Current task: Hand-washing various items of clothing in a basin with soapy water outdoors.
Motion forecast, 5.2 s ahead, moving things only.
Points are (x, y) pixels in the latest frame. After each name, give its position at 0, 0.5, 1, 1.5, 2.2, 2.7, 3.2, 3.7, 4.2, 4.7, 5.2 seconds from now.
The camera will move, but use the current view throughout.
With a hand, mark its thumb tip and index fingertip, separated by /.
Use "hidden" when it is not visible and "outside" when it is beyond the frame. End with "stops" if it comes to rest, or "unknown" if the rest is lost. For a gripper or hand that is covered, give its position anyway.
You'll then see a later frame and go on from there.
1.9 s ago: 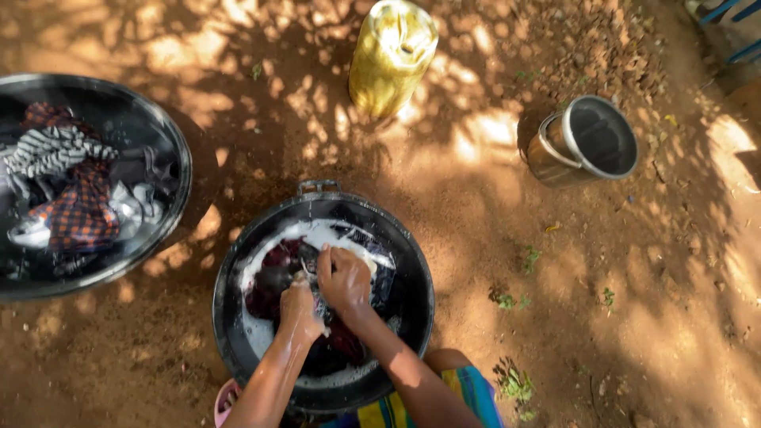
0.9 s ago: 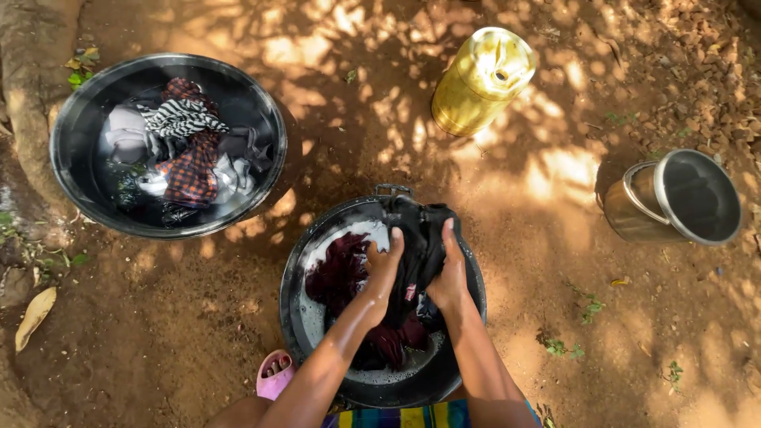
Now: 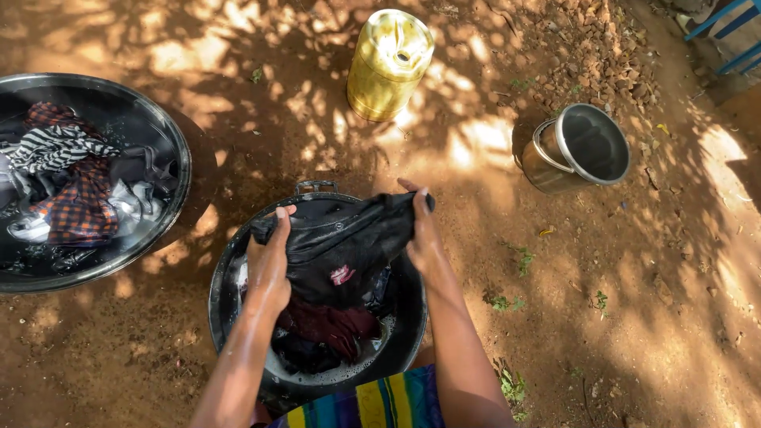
black garment with a pink label: (341, 244) (327, 245) (290, 257) (317, 290) (334, 264) (332, 249) (345, 255) (336, 241) (308, 282) (314, 261) (328, 259)
left hand: (284, 208)/(289, 212) (291, 230)/(284, 230) (282, 216)/(288, 221) (320, 239)/(324, 253) (303, 235)/(300, 246) (285, 248)/(278, 214) (341, 246)/(332, 239) (310, 220)/(315, 216) (295, 247)/(313, 258) (282, 222)/(308, 244) (331, 248)/(313, 255)
right hand: (418, 184)/(398, 185) (358, 215)/(367, 212) (270, 284)/(289, 267) (307, 287)/(309, 285) (346, 222)/(345, 218) (345, 222)/(341, 212) (359, 201)/(350, 198) (347, 214)/(344, 202) (289, 260)/(300, 267) (298, 234)/(316, 240) (340, 227)/(335, 216)

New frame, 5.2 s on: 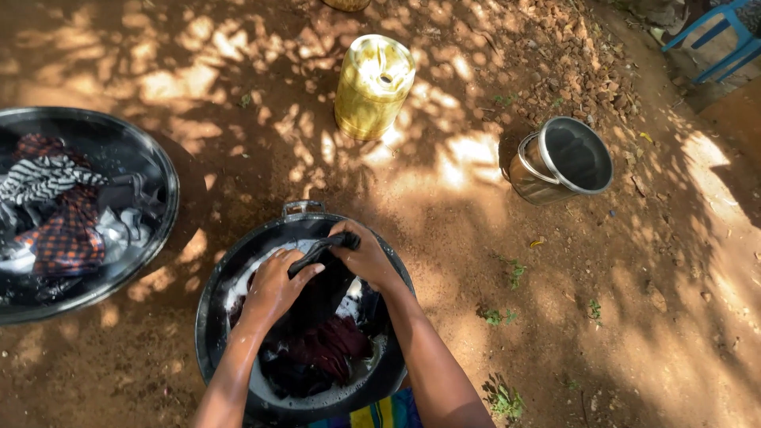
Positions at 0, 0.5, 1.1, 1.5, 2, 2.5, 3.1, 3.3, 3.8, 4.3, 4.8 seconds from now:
black garment with a pink label: (319, 279) (291, 275) (305, 306) (307, 270) (305, 334) (294, 292) (296, 304) (307, 297) (287, 299) (291, 285) (307, 291)
left hand: (321, 268)/(304, 276) (283, 238)/(282, 257) (291, 256)/(308, 275) (294, 242)/(302, 254) (288, 257)/(303, 283) (248, 257)/(242, 270) (254, 262)/(260, 272) (243, 257)/(253, 264) (247, 264)/(247, 272) (304, 281)/(306, 273) (290, 241)/(300, 269)
right hand: (330, 247)/(325, 237) (286, 271)/(295, 271) (305, 264)/(315, 271) (313, 249)/(321, 259) (305, 257)/(307, 276) (340, 252)/(355, 242) (320, 310)/(323, 292) (351, 298)/(356, 298) (310, 271)/(326, 263) (301, 262)/(291, 252) (324, 266)/(320, 273)

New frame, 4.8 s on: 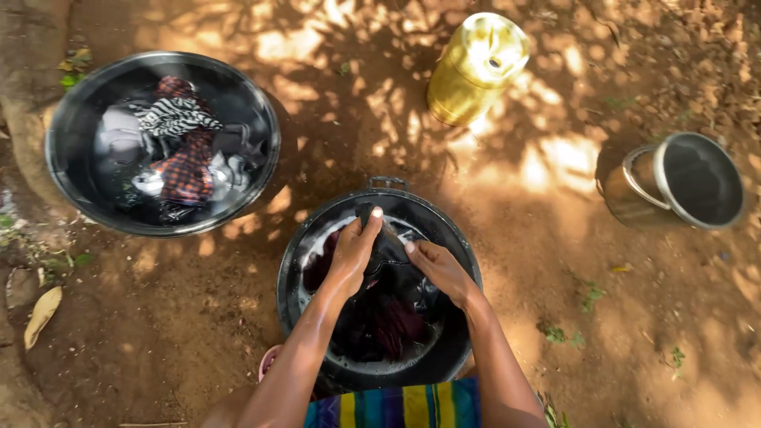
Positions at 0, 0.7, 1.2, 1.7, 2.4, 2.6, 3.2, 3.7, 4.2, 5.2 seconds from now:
black garment with a pink label: (388, 259) (402, 269) (409, 256) (378, 278) (395, 232) (397, 229) (376, 279) (395, 264) (392, 276) (373, 265)
left hand: (384, 208)/(386, 237) (392, 227)/(396, 260) (412, 225)/(404, 243) (376, 217)/(386, 236) (401, 204)/(383, 202) (394, 205)/(373, 185) (368, 230)/(375, 261) (389, 229)/(393, 242) (392, 232)/(397, 254) (362, 240)/(365, 235)
right hand: (408, 240)/(399, 245) (412, 231)/(412, 234) (444, 206)/(423, 210) (371, 247)/(383, 268) (418, 209)/(409, 204) (422, 210)/(418, 207) (381, 248)/(384, 261) (421, 214)/(412, 223) (355, 276)/(363, 286) (381, 250)/(387, 250)

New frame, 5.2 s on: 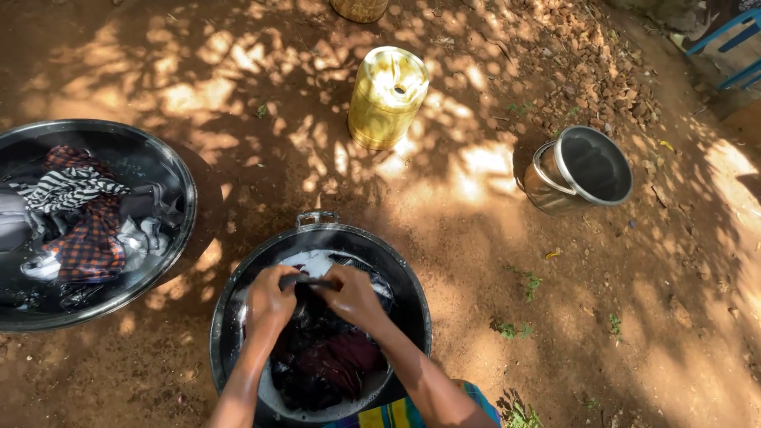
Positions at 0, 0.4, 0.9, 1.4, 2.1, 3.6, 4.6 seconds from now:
black garment with a pink label: (312, 303) (317, 312) (326, 304) (313, 314) (304, 323) (332, 335) (313, 322)
left hand: (296, 279)/(300, 274) (339, 312)/(348, 308) (303, 297)/(310, 321) (314, 303)/(312, 309) (294, 282)/(318, 298) (367, 365)/(343, 349) (303, 270)/(312, 277)
right hand: (316, 287)/(322, 285) (321, 295)/(317, 293) (256, 365)/(275, 363) (317, 278)/(320, 282) (295, 330)/(293, 308) (343, 285)/(354, 279) (317, 330)/(328, 327)

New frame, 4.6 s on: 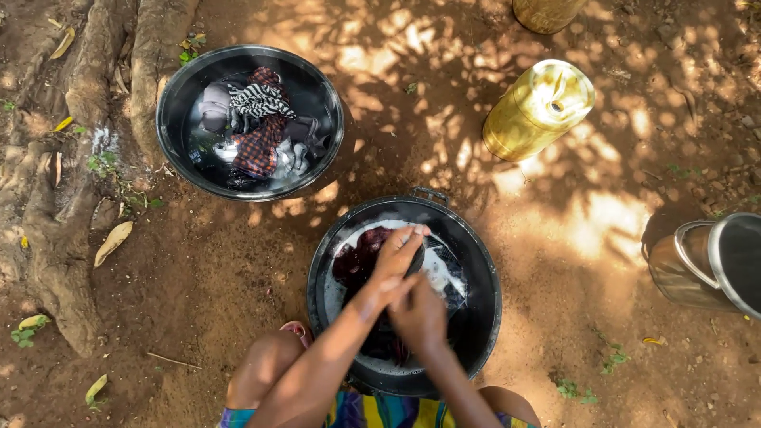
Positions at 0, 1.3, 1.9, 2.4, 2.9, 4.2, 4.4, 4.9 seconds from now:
black garment with a pink label: (404, 273) (419, 275) (443, 267) (430, 285) (445, 275) (393, 287) (404, 290) (415, 272)
left hand: (413, 227)/(415, 237) (441, 260)/(435, 246) (440, 230)/(449, 241) (432, 243)/(431, 274) (447, 269)/(431, 264) (424, 258)/(419, 266) (415, 254)/(421, 262) (415, 222)/(420, 247)
right hand: (407, 280)/(415, 283) (430, 262)/(427, 239) (462, 247)/(464, 248) (441, 248)/(437, 270) (459, 250)/(457, 249) (404, 270)/(411, 290) (406, 267)/(405, 286) (417, 272)/(428, 239)

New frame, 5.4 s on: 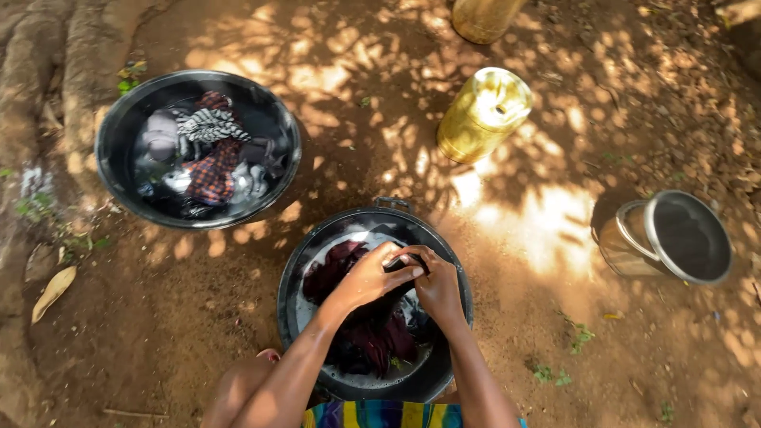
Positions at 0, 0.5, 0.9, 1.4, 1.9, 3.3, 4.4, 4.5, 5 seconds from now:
black garment with a pink label: (402, 279) (426, 273) (439, 274) (393, 264) (375, 293) (378, 290) (375, 296) (375, 297) (371, 284)
left hand: (419, 276)/(405, 266) (384, 283)/(394, 273) (372, 256)/(374, 258) (343, 203)/(362, 222) (384, 245)/(377, 245) (353, 287)/(358, 269) (377, 270)/(402, 278) (380, 266)/(404, 275) (386, 257)/(391, 276)
right hand: (408, 255)/(396, 254) (481, 237)/(470, 239) (549, 246)/(538, 245) (439, 280)/(442, 278) (353, 294)/(374, 279) (362, 283)/(357, 267) (378, 295)/(375, 268) (373, 299)/(376, 271) (352, 306)/(356, 315)

